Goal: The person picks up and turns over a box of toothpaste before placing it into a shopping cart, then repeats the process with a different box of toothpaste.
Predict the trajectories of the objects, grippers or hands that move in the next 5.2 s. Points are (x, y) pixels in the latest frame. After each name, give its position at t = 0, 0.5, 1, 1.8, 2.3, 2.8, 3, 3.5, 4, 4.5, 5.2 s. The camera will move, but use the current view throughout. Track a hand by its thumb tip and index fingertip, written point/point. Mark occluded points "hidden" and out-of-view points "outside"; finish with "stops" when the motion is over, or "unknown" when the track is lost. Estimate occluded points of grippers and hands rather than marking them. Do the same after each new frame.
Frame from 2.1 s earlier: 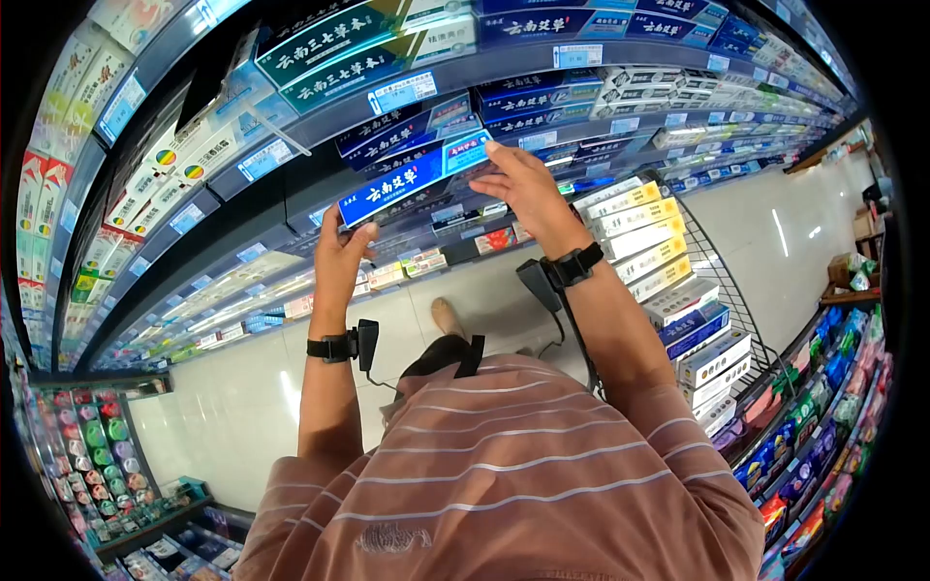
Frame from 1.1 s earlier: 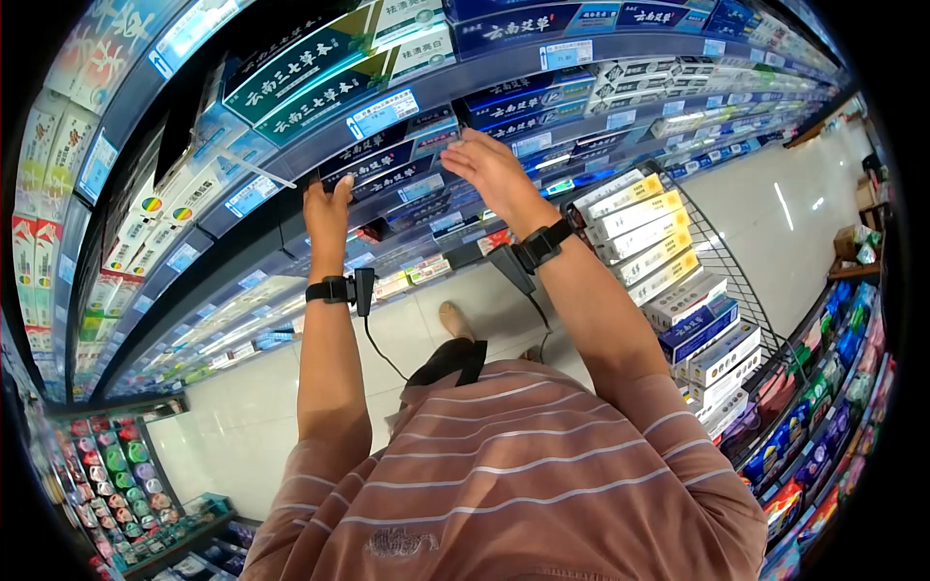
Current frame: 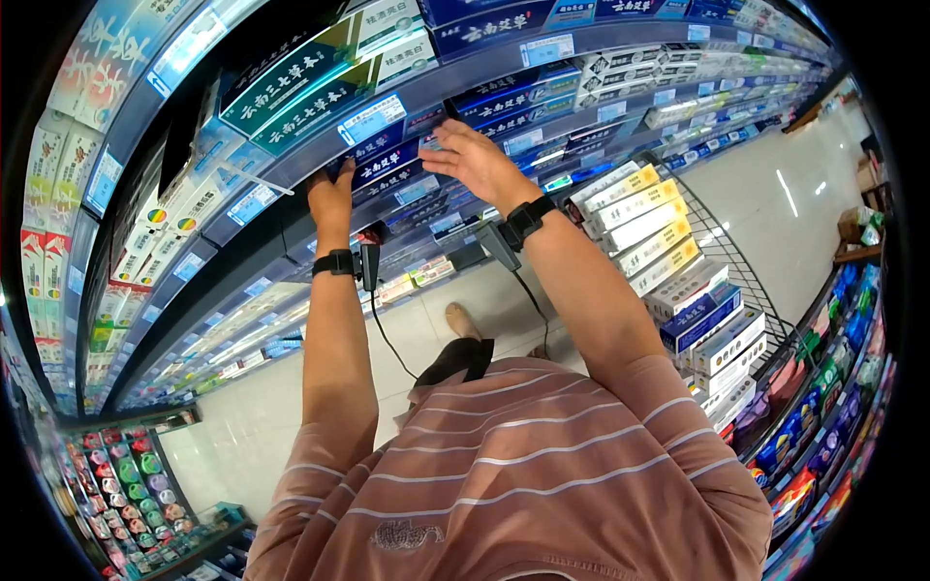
blue toothpaste box: (702, 317) (702, 317) (708, 319) (615, 251) (512, 237) (495, 230) (493, 235) (489, 244) (478, 256) (458, 255) (376, 154)
left hand: (350, 160)/(322, 157) (539, 254)/(532, 238) (683, 364)/(702, 317) (557, 262)/(568, 247) (416, 252)/(442, 233) (399, 247)/(429, 244) (395, 243)/(433, 250) (410, 256)/(431, 258) (394, 253)/(419, 274) (404, 283)/(393, 253) (345, 189)/(317, 177)
right hand: (441, 134)/(438, 125) (646, 257)/(628, 247) (741, 387)/(737, 371) (712, 265)/(690, 249) (599, 196)/(573, 201) (583, 192)/(551, 204) (579, 193)/(547, 211) (570, 189)/(542, 225) (550, 210)/(532, 235) (528, 208)/(512, 204) (432, 149)/(450, 126)

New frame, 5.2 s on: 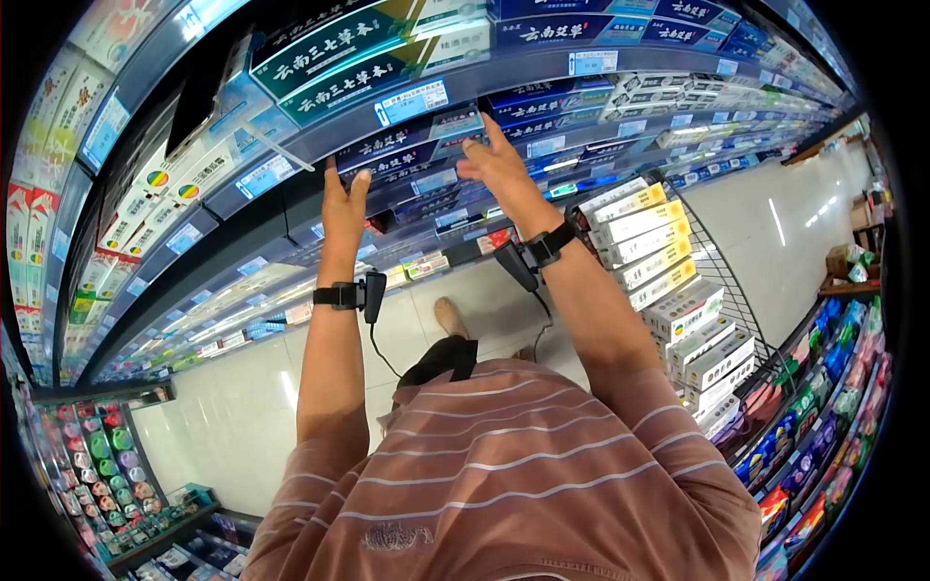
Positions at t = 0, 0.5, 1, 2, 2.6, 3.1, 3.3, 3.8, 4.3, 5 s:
white and green toothpaste box with rainbow logo: (715, 359) (715, 359) (715, 359) (715, 359) (718, 359) (718, 356) (714, 346) (704, 320) (616, 300) (454, 281)
left hand: (365, 171)/(334, 156) (375, 156)/(342, 152) (371, 159)/(349, 156) (623, 330)/(614, 319) (707, 395)/(730, 367) (710, 391)/(727, 376) (704, 382)/(720, 364) (699, 329)/(705, 319) (574, 317)/(586, 302) (366, 313)/(377, 289)
right hand: (464, 142)/(480, 121) (473, 150)/(491, 127) (490, 165)/(499, 142) (663, 357)/(650, 350) (671, 394)/(657, 386) (665, 402)/(653, 394) (666, 402)/(654, 394) (683, 390)/(671, 379) (667, 319)/(651, 319) (509, 305)/(501, 270)

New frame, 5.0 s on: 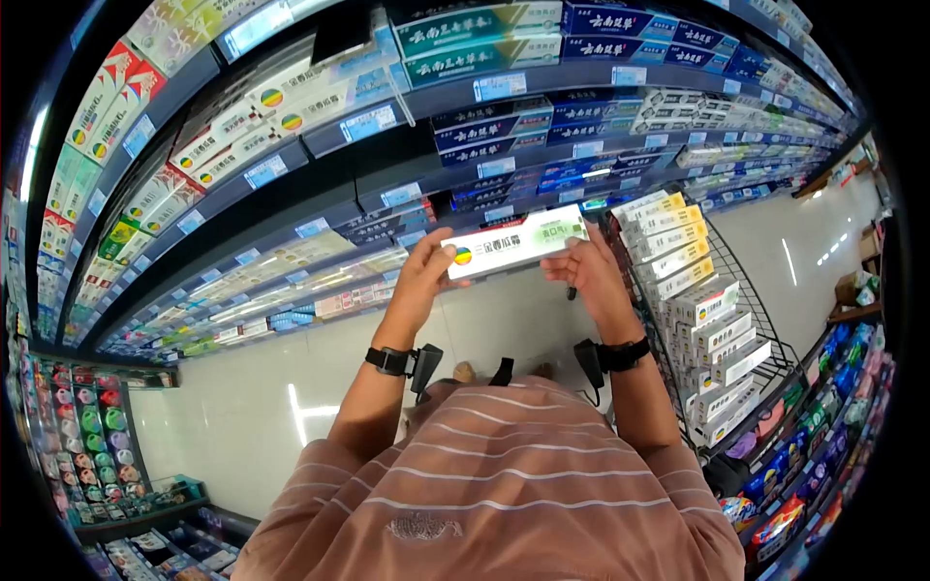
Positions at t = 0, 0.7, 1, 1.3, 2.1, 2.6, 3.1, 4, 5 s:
white and green toothpaste box with rainbow logo: (516, 243) (436, 260) (418, 268) (416, 272) (450, 268) (492, 265) (598, 264) (732, 316) (632, 404)
wire shopping cart: (695, 320) (695, 320) (695, 320) (695, 320) (695, 320) (695, 320) (695, 320) (695, 320) (665, 322)
left hand: (448, 247)/(454, 234) (384, 257)/(401, 250) (367, 264)/(386, 258) (362, 270)/(379, 268) (398, 259)/(415, 253) (452, 273)/(460, 242) (549, 285)/(560, 258) (570, 284)/(572, 279) (554, 285)/(552, 281)
right hand: (575, 241)/(565, 220) (498, 262)/(495, 244) (481, 266)/(478, 249) (481, 270)/(475, 258) (523, 271)/(517, 256) (557, 265)/(536, 260) (605, 268)/(598, 265) (721, 310)/(738, 324) (621, 316)/(631, 313)

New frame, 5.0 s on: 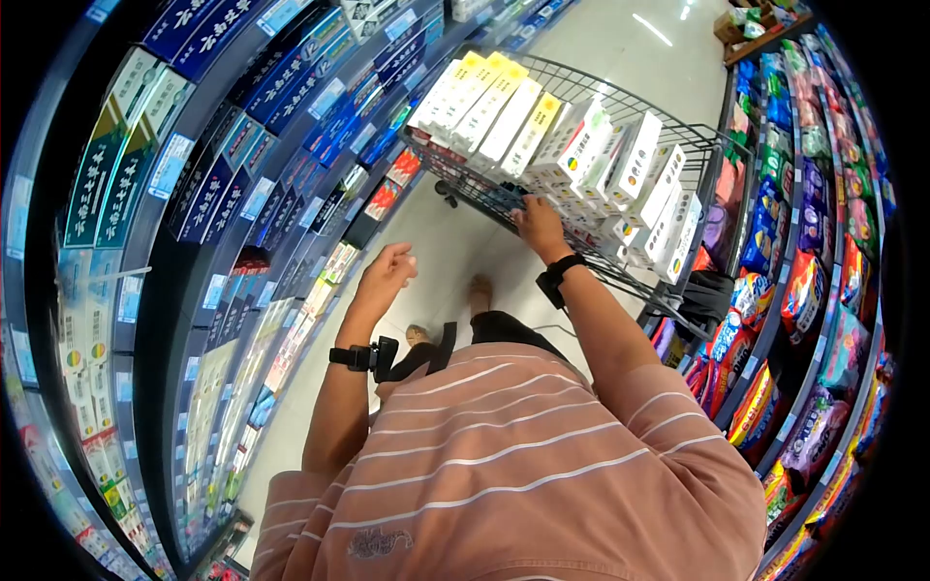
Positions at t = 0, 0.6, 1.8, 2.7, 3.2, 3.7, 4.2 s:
wire shopping cart: (567, 171) (555, 206) (513, 274) (517, 310) (513, 308) (492, 342) (492, 342)
white and yellow toothpaste box: (462, 97) (462, 97) (462, 97) (400, 209) (369, 234) (296, 297) (293, 309)
left hand: (412, 260)/(410, 248) (381, 314)/(380, 298) (370, 276)/(352, 242) (321, 309)/(319, 280) (268, 361)/(276, 333) (227, 422)/(230, 393) (207, 438)/(227, 417)
right hand: (514, 212)/(524, 199) (509, 251)/(515, 248) (456, 329)/(457, 322) (459, 346)/(463, 343) (461, 349)/(462, 339) (337, 367)/(341, 327) (279, 365)/(265, 351)

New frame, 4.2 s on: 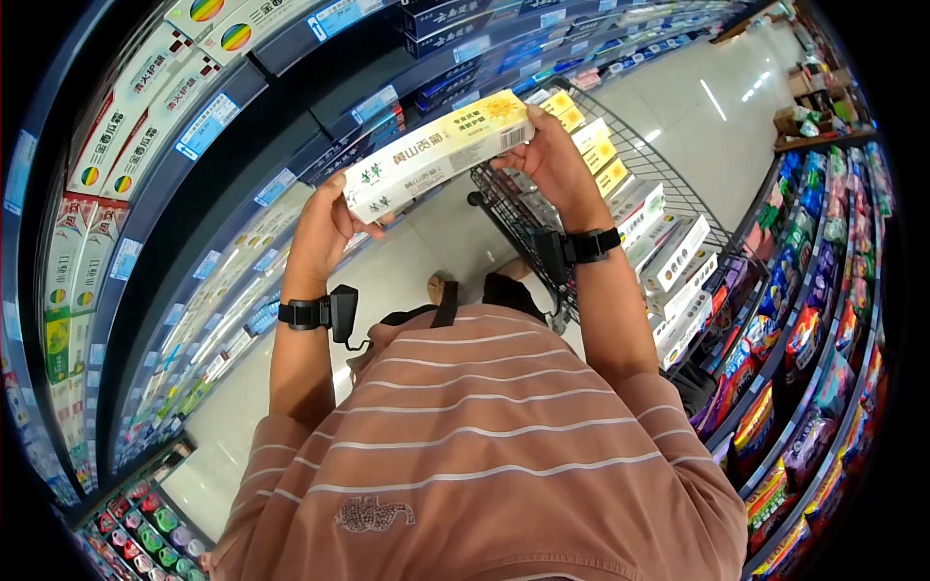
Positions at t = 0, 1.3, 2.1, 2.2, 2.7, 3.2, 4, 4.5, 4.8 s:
white and yellow toothpaste box: (437, 155) (394, 164) (417, 167) (417, 167) (411, 174) (409, 178) (397, 158) (392, 166) (391, 168)
left hand: (338, 176)/(377, 171) (297, 172)/(336, 186) (321, 172)/(357, 189) (322, 174)/(358, 191) (318, 185)/(354, 202) (317, 189)/(352, 206) (304, 179)/(328, 181) (319, 217)/(312, 180) (323, 225)/(312, 183)
right hand: (535, 106)/(500, 107) (487, 112)/(453, 130) (498, 124)/(471, 142) (498, 125)/(470, 143) (485, 129)/(461, 149) (481, 135)/(458, 152) (491, 123)/(463, 116) (477, 137)/(461, 109) (465, 151)/(459, 116)

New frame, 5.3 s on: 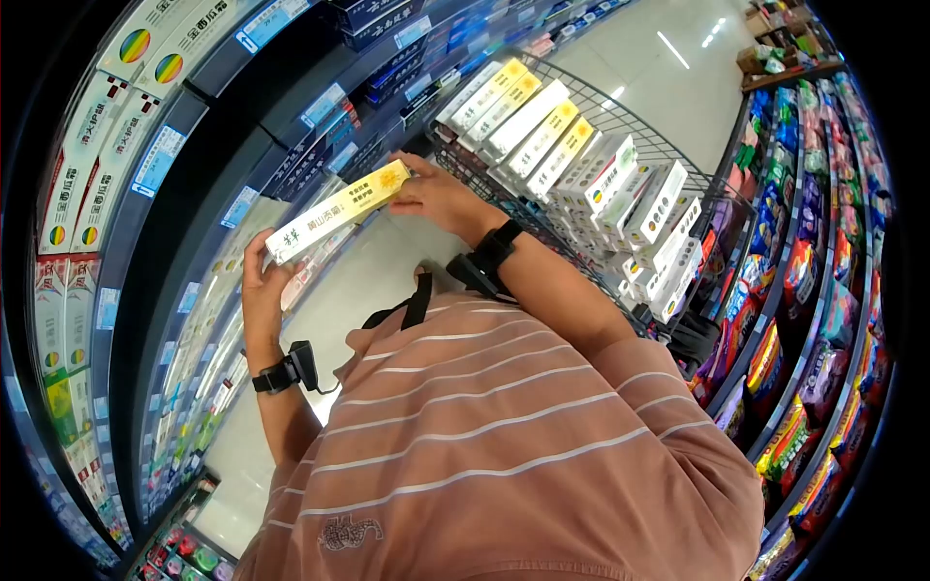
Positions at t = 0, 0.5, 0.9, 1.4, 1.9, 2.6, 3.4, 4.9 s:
white and yellow toothpaste box: (339, 211) (342, 191) (344, 173) (340, 152) (285, 109) (290, 97) stops
white and yellow toothpaste box: (488, 94) (488, 94) (488, 94) (488, 94) (488, 94) (488, 94) (496, 93) (417, 136)
left hand: (290, 266)/(272, 229) (294, 250)/(273, 215) (298, 234)/(276, 200) (293, 217)/(272, 187) (250, 173)/(237, 154) (251, 149)/(233, 129) (492, 144)/(476, 119) (337, 161)/(357, 149)
right hand: (401, 190)/(391, 161) (410, 162)/(396, 135) (410, 143)/(401, 116) (404, 112)/(397, 94) (396, 91)/(392, 79) (466, 144)/(452, 136) (561, 155)/(549, 150) (484, 87)/(472, 96)

